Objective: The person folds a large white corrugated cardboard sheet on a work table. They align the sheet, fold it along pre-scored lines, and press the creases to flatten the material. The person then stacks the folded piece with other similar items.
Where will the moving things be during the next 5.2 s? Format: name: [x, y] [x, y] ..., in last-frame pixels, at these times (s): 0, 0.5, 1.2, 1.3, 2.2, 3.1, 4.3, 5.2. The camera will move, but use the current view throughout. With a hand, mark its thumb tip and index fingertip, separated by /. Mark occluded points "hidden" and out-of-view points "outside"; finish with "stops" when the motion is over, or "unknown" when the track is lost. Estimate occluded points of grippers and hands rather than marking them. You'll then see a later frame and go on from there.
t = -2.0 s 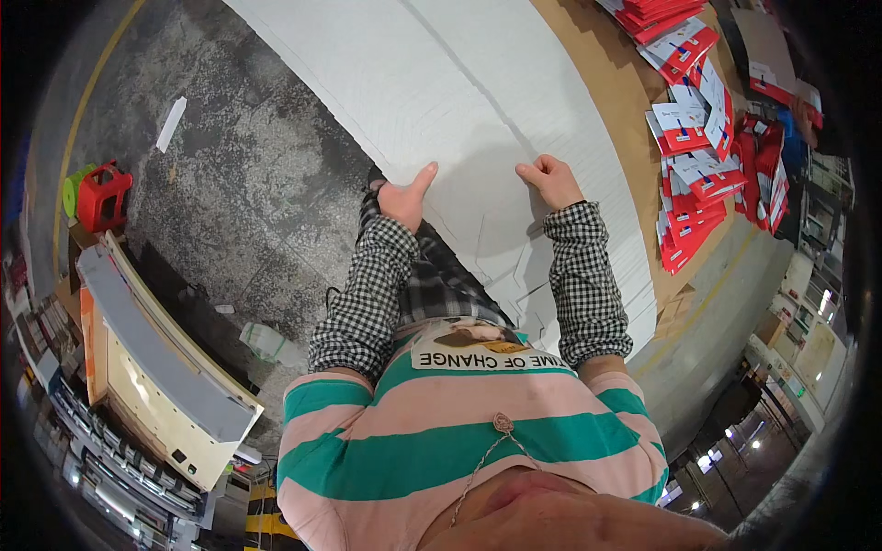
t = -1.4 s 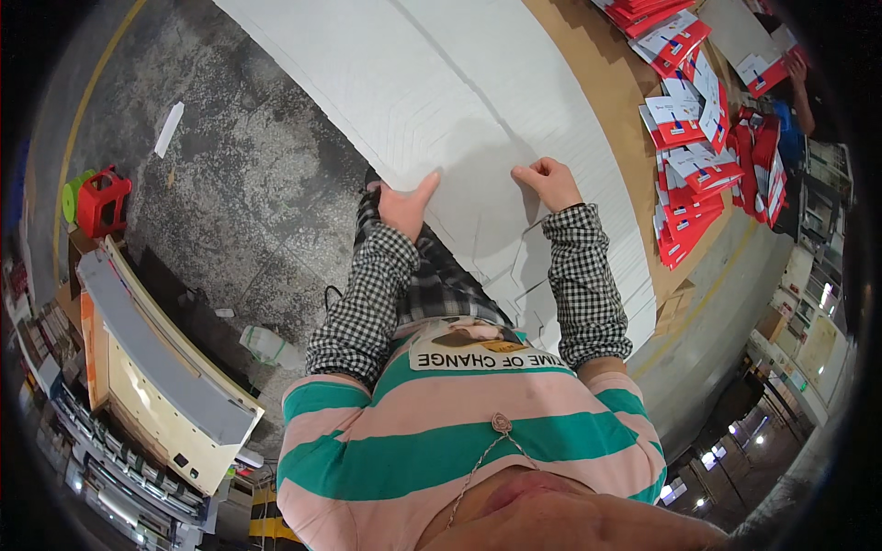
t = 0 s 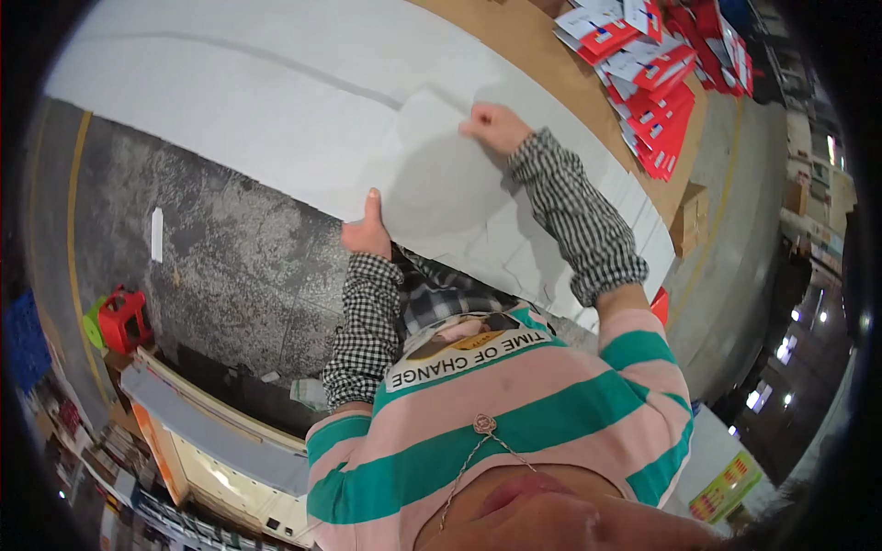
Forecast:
fanned stack of white cardboard sheets: [400, 158] [387, 153] [387, 158] [390, 157] [395, 160] [399, 162] [433, 181] [440, 193]
left hand: [377, 192]/[368, 193] [381, 195]/[364, 193] [386, 192]/[368, 191] [393, 195]/[374, 195] [393, 197]/[382, 199] [398, 200]/[383, 203] [389, 201]/[371, 206] [367, 196]/[334, 209]
right hand: [463, 128]/[483, 130] [465, 161]/[487, 160] [468, 161]/[490, 161] [471, 164]/[493, 164] [477, 168]/[502, 167] [487, 145]/[502, 151] [478, 167]/[493, 169] [610, 206]/[630, 190]

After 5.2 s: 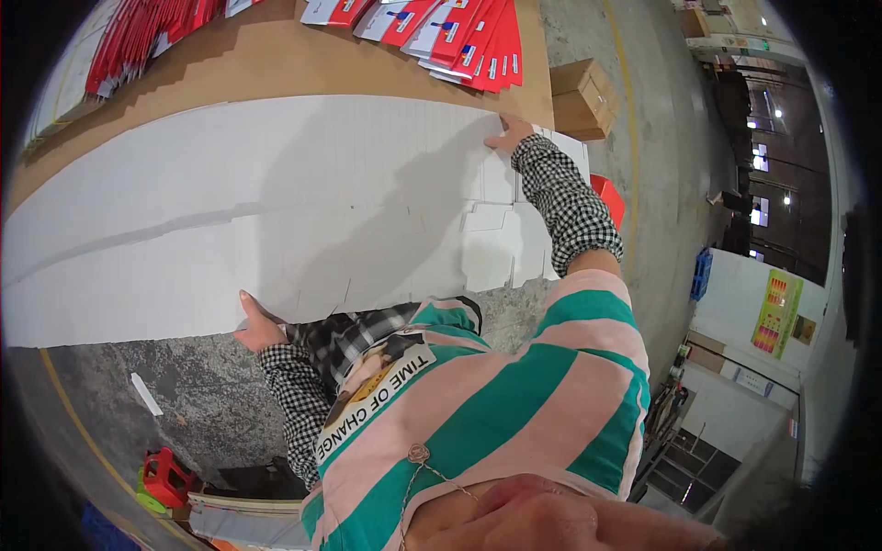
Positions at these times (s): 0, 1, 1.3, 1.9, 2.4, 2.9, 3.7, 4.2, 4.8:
fanned stack of white cardboard sheets: [303, 248] [259, 249] [248, 255] [250, 258] [254, 256] [297, 230] [283, 246] [279, 233] [263, 233]
left hand: [244, 294]/[234, 315] [251, 290]/[237, 308] [252, 288]/[235, 308] [252, 286]/[236, 304] [264, 284]/[243, 293] [268, 279]/[266, 286] [262, 300]/[266, 292] [270, 267]/[276, 276] [276, 268]/[280, 261]
right hand: [486, 143]/[501, 113] [326, 190]/[333, 171] [294, 223]/[301, 200] [304, 217]/[305, 196] [305, 214]/[320, 197] [286, 203]/[304, 191] [284, 216]/[291, 216] [300, 202]/[317, 198] [324, 189]/[342, 191]

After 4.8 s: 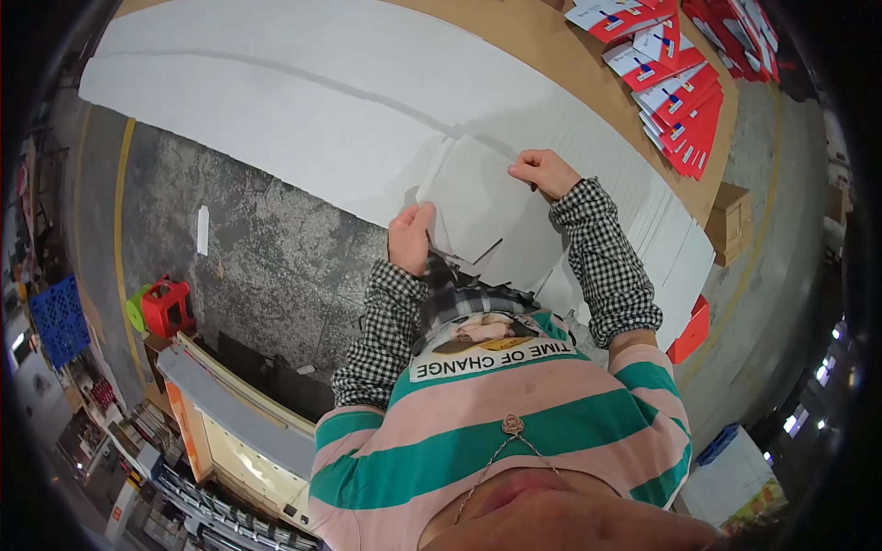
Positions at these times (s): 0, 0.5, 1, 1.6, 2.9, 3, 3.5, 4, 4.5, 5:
fanned stack of white cardboard sheets: [434, 168] [433, 172] [431, 173] [428, 176] [436, 177] [438, 176] [435, 176] [448, 183] [441, 181] [458, 195]
left hand: [429, 206]/[432, 202] [433, 222]/[403, 221] [429, 220]/[417, 227] [427, 220]/[415, 227] [434, 218]/[422, 223] [433, 217]/[422, 223] [430, 216]/[420, 221] [431, 217]/[414, 221] [426, 217]/[402, 219] [406, 218]/[389, 221]
right hand: [511, 169]/[522, 180] [507, 170]/[519, 174] [504, 170]/[518, 173] [504, 170]/[521, 171] [508, 175]/[522, 180] [507, 175]/[521, 180] [515, 176]/[529, 180] [519, 178]/[529, 183] [506, 186]/[518, 187] [533, 185]/[542, 188]

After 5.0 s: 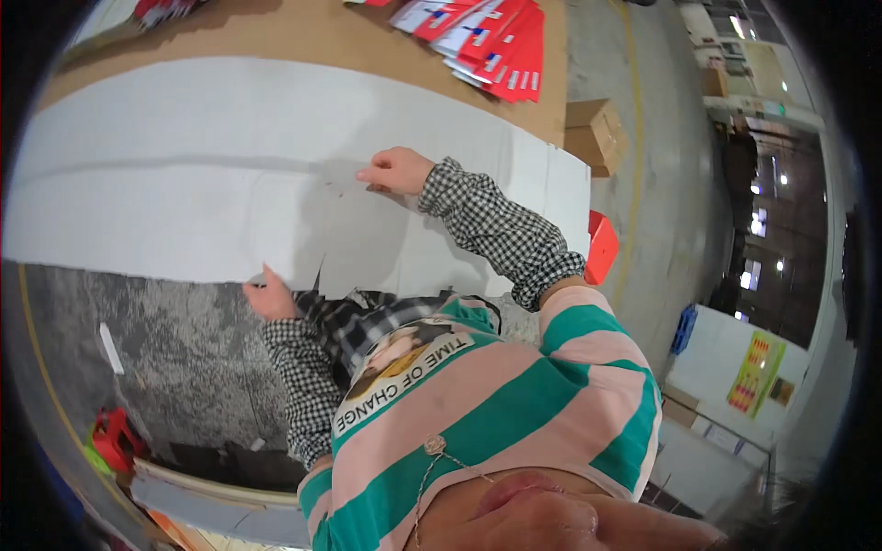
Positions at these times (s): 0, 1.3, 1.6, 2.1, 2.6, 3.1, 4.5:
fanned stack of white cardboard sheets: [303, 218] [315, 221] [314, 220] [315, 216] [284, 215] [266, 213] [270, 207]
right hand: [370, 176]/[383, 176] [510, 158]/[528, 136] [510, 159]/[526, 138] [518, 155]/[537, 138] [420, 126]/[434, 126] [319, 175]/[335, 168] [327, 170]/[335, 167]

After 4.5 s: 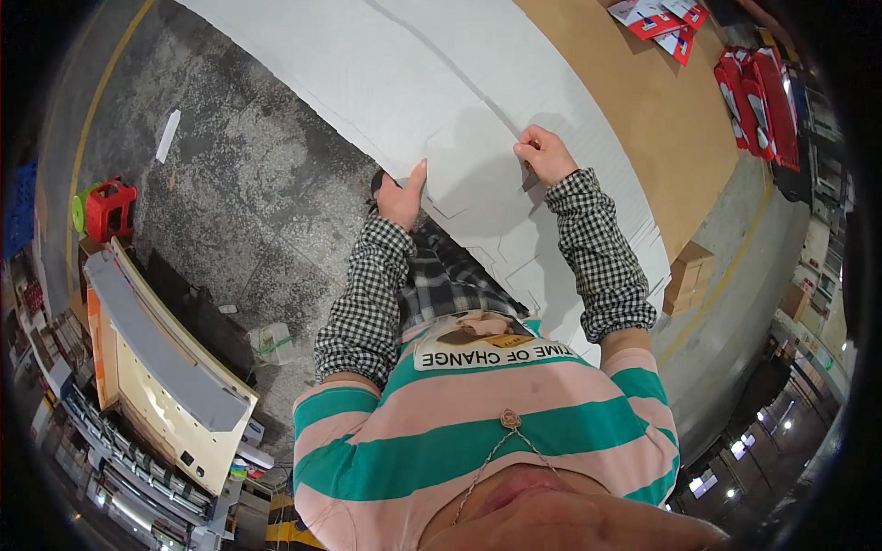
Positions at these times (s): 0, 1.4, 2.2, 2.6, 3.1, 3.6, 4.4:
fanned stack of white cardboard sheets: [448, 135] [450, 138] [465, 159] [468, 168] [481, 161] [505, 133] [731, 77]
left hand: [423, 166]/[403, 165] [434, 168]/[415, 161] [434, 172]/[413, 167] [421, 161]/[398, 169] [427, 156]/[401, 157] [381, 84]/[356, 101] [470, 64]/[416, 57]
right hand: [516, 147]/[523, 150] [518, 150]/[523, 147] [593, 213]/[611, 211] [612, 251]/[617, 250] [511, 377]/[502, 380] [443, 353]/[433, 355] [421, 318]/[411, 335]

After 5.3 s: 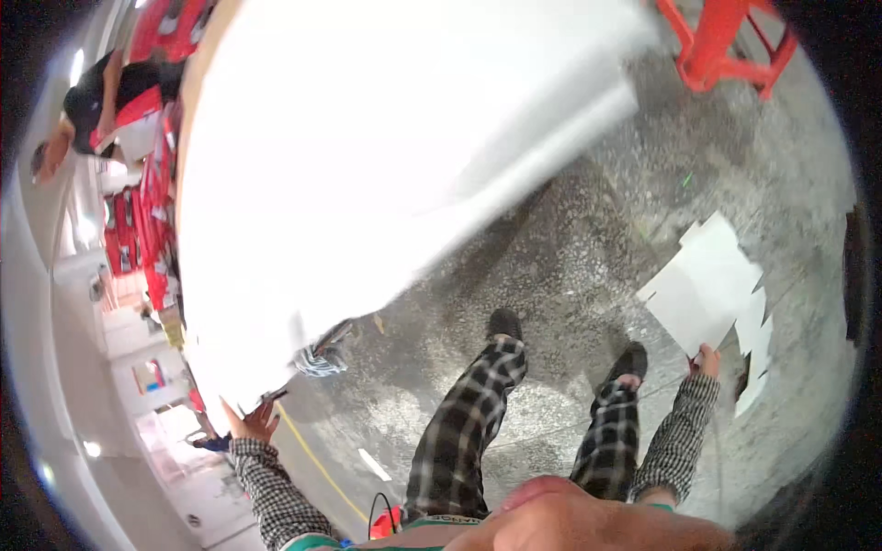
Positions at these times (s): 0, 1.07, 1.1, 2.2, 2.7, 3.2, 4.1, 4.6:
fanned stack of white cardboard sheets: [345, 179] [260, 343] [261, 342] [245, 357] [268, 348] [256, 351] [258, 350] [263, 348]
white and red die-cut box blank: [714, 296] [328, 58] [337, 45] [274, 295] [281, 278] [318, 328] hidden hidden
left hand: [217, 403]/[253, 400] [269, 379]/[298, 378] [269, 378]/[298, 377] [269, 386]/[303, 399] [275, 383]/[313, 394] [249, 387]/[288, 389] [265, 384]/[296, 385] [274, 381]/[306, 379]
right hand: [704, 344]/[706, 341] [417, 312]/[360, 255] [421, 304]/[357, 249] [176, 136]/[185, 114] [216, 271]/[216, 253] [258, 308]/[262, 294] [242, 323]/[233, 292] [241, 317]/[236, 293]

